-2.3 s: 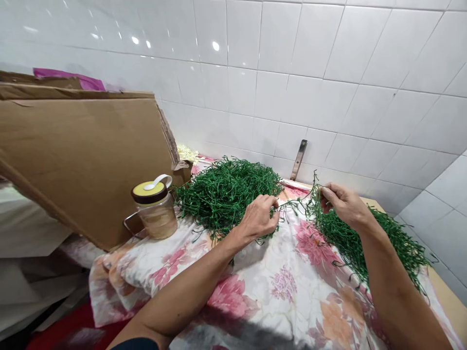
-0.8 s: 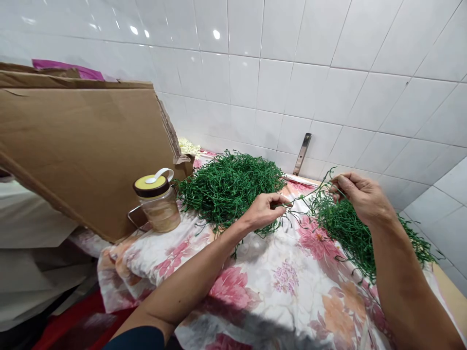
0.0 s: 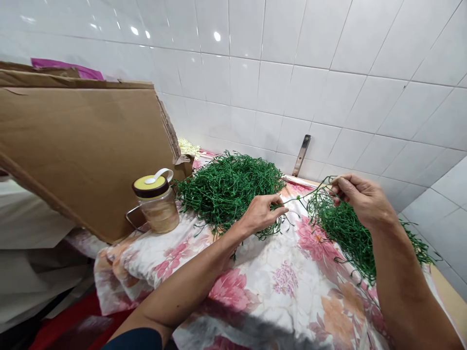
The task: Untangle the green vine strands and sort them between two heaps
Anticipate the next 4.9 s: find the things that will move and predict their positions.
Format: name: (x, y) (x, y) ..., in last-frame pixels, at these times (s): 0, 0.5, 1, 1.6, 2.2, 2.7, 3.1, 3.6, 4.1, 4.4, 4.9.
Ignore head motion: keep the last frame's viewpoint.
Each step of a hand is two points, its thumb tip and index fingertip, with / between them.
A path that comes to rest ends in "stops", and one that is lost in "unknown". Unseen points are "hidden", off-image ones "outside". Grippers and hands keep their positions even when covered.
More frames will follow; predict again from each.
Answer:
tangled bunch of green vine strands: (299, 199) (300, 213) (291, 213) (290, 211) (292, 214) (298, 235) stops
left hand: (288, 210)/(285, 211) (286, 212)/(286, 204) (296, 211)/(299, 209) (295, 210)/(289, 211) (293, 210)/(289, 214) (303, 232)/(297, 231) (306, 233)/(299, 233) (303, 232)/(299, 234) (297, 230)/(297, 233) (299, 231)/(297, 232) (305, 234)/(300, 239)
right hand: (337, 180)/(331, 186) (323, 184)/(318, 192) (298, 198)/(297, 207) (304, 197)/(303, 204) (305, 203)/(304, 209) (309, 235)/(303, 226) (309, 234)/(307, 235) (310, 230)/(305, 232) (303, 231)/(305, 238) (304, 235)/(305, 241) (311, 234)/(316, 243)

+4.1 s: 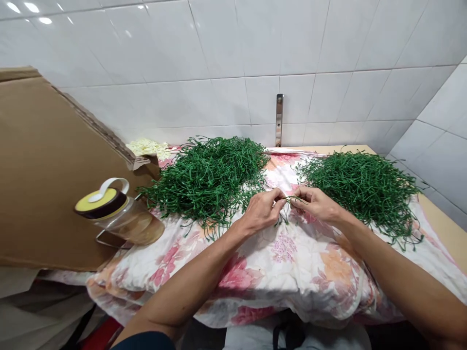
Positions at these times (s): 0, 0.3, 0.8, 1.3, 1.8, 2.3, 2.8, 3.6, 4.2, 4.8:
tangled bunch of green vine strands: (285, 207) (287, 207) (288, 207) (283, 212) (271, 200) (273, 200) (275, 201) (279, 203) (280, 200) (279, 199)
left hand: (283, 202)/(284, 204) (285, 202)/(285, 203) (291, 203)/(287, 209) (287, 205)/(285, 211) (277, 185)/(274, 192) (279, 187)/(276, 193) (282, 189)/(278, 197) (284, 192)/(280, 199) (283, 195)/(282, 201) (281, 194)/(279, 203)
right hand: (288, 201)/(293, 206) (291, 204)/(294, 209) (297, 202)/(304, 209) (295, 202)/(306, 210) (308, 181)/(307, 187) (322, 175)/(320, 173) (290, 195)/(285, 188) (282, 199)/(290, 209) (285, 200)/(291, 212) (288, 195)/(289, 202)

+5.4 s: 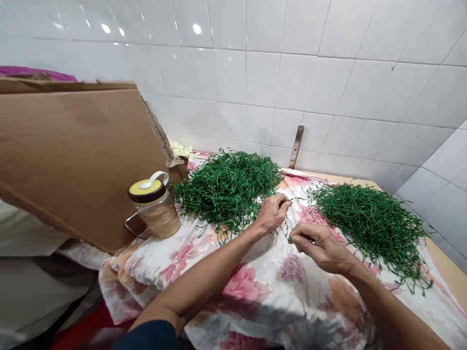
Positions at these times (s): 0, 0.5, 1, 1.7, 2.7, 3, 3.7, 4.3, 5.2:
tangled bunch of green vine strands: (285, 211) (291, 213) (293, 216) (301, 223) (297, 219) (296, 224) (294, 216) (289, 213) (292, 209)
left hand: (290, 206)/(288, 212) (295, 203)/(289, 211) (301, 203)/(290, 211) (306, 218)/(298, 222) (301, 213)/(294, 220) (301, 214)/(293, 222) (302, 208)/(289, 219) (301, 203)/(292, 215) (301, 204)/(290, 212)
right hand: (295, 239)/(294, 247) (314, 217)/(309, 219) (345, 199)/(348, 189) (304, 220)/(306, 225) (300, 224)/(309, 236) (302, 219)/(310, 233) (310, 211)/(305, 212) (300, 219)/(296, 219) (310, 217)/(305, 214)

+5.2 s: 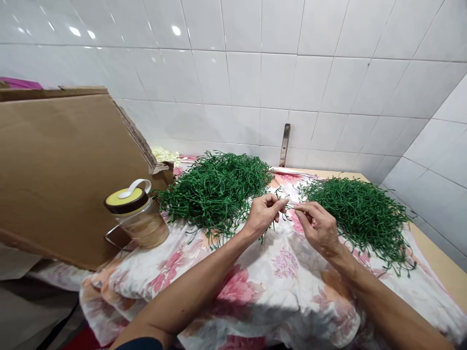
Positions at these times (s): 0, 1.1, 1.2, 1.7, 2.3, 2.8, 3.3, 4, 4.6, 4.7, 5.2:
tangled bunch of green vine strands: (282, 206) (283, 210) (284, 210) (282, 207) (287, 207) (291, 210) (291, 209) (285, 204) (288, 212) (288, 211) (292, 210)
left hand: (290, 200)/(281, 209) (290, 200)/(289, 211) (292, 202)/(289, 209) (290, 200)/(283, 201) (291, 206)/(285, 206) (291, 211)/(289, 207) (290, 211)/(294, 208) (290, 205)/(285, 208) (294, 213)/(292, 212) (293, 213)/(292, 212) (292, 213)/(291, 216)
right hand: (300, 213)/(295, 209) (295, 212)/(289, 214) (296, 211)/(291, 212) (297, 211)/(293, 211) (299, 209)/(297, 210) (302, 206)/(300, 212) (302, 206)/(301, 210) (314, 207)/(313, 206) (295, 213)/(295, 215) stops

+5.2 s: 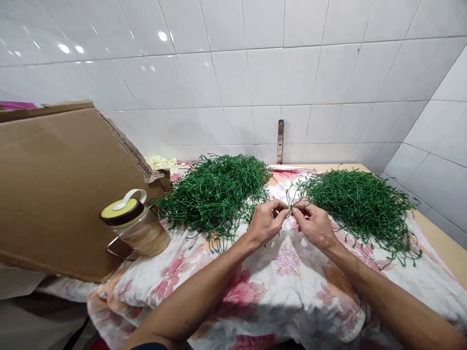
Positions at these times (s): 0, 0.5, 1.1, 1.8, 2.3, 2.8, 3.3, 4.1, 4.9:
tangled bunch of green vine strands: (290, 207) (290, 208) (294, 206) (287, 207) (288, 203) (279, 203) (278, 204) (284, 206) (283, 206)
left hand: (289, 210)/(289, 213) (287, 210)/(288, 212) (291, 210)/(287, 210) (287, 205)/(284, 207) (289, 207)/(285, 218) (285, 199)/(280, 206) (283, 195)/(275, 206) (287, 200)/(281, 209) (286, 199)/(281, 208)
right hand: (292, 209)/(291, 212) (293, 213)/(292, 212) (295, 211)/(299, 210) (292, 209)/(296, 211) (297, 204)/(299, 205) (293, 207)/(294, 208) (290, 218)/(286, 218) (293, 208)/(288, 211) (287, 216)/(290, 225)

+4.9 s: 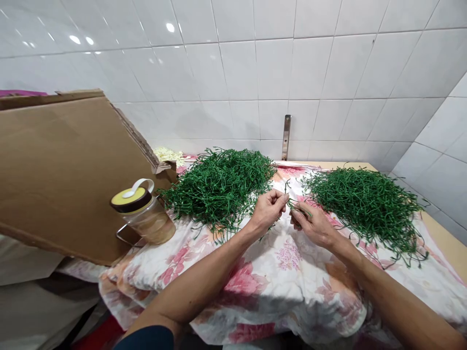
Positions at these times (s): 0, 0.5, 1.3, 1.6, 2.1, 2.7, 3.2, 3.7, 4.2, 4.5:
tangled bunch of green vine strands: (287, 201) (286, 202) (286, 204) (286, 204) (288, 201) (271, 203) (277, 201) (277, 203) (281, 202) (284, 203)
left hand: (291, 194)/(285, 203) (288, 194)/(285, 202) (287, 196)/(284, 204) (287, 196)/(284, 204) (289, 196)/(286, 203) (276, 184)/(272, 193) (280, 185)/(277, 196) (280, 186)/(277, 195) (287, 192)/(284, 200) (290, 195)/(286, 203)
right hand: (291, 211)/(294, 220) (289, 210)/(289, 219) (292, 215)/(298, 226) (291, 213)/(293, 220) (293, 206)/(293, 211) (280, 225)/(281, 231) (313, 196)/(313, 194) (293, 209)/(297, 220) (297, 205)/(292, 200) (293, 209)/(291, 208)

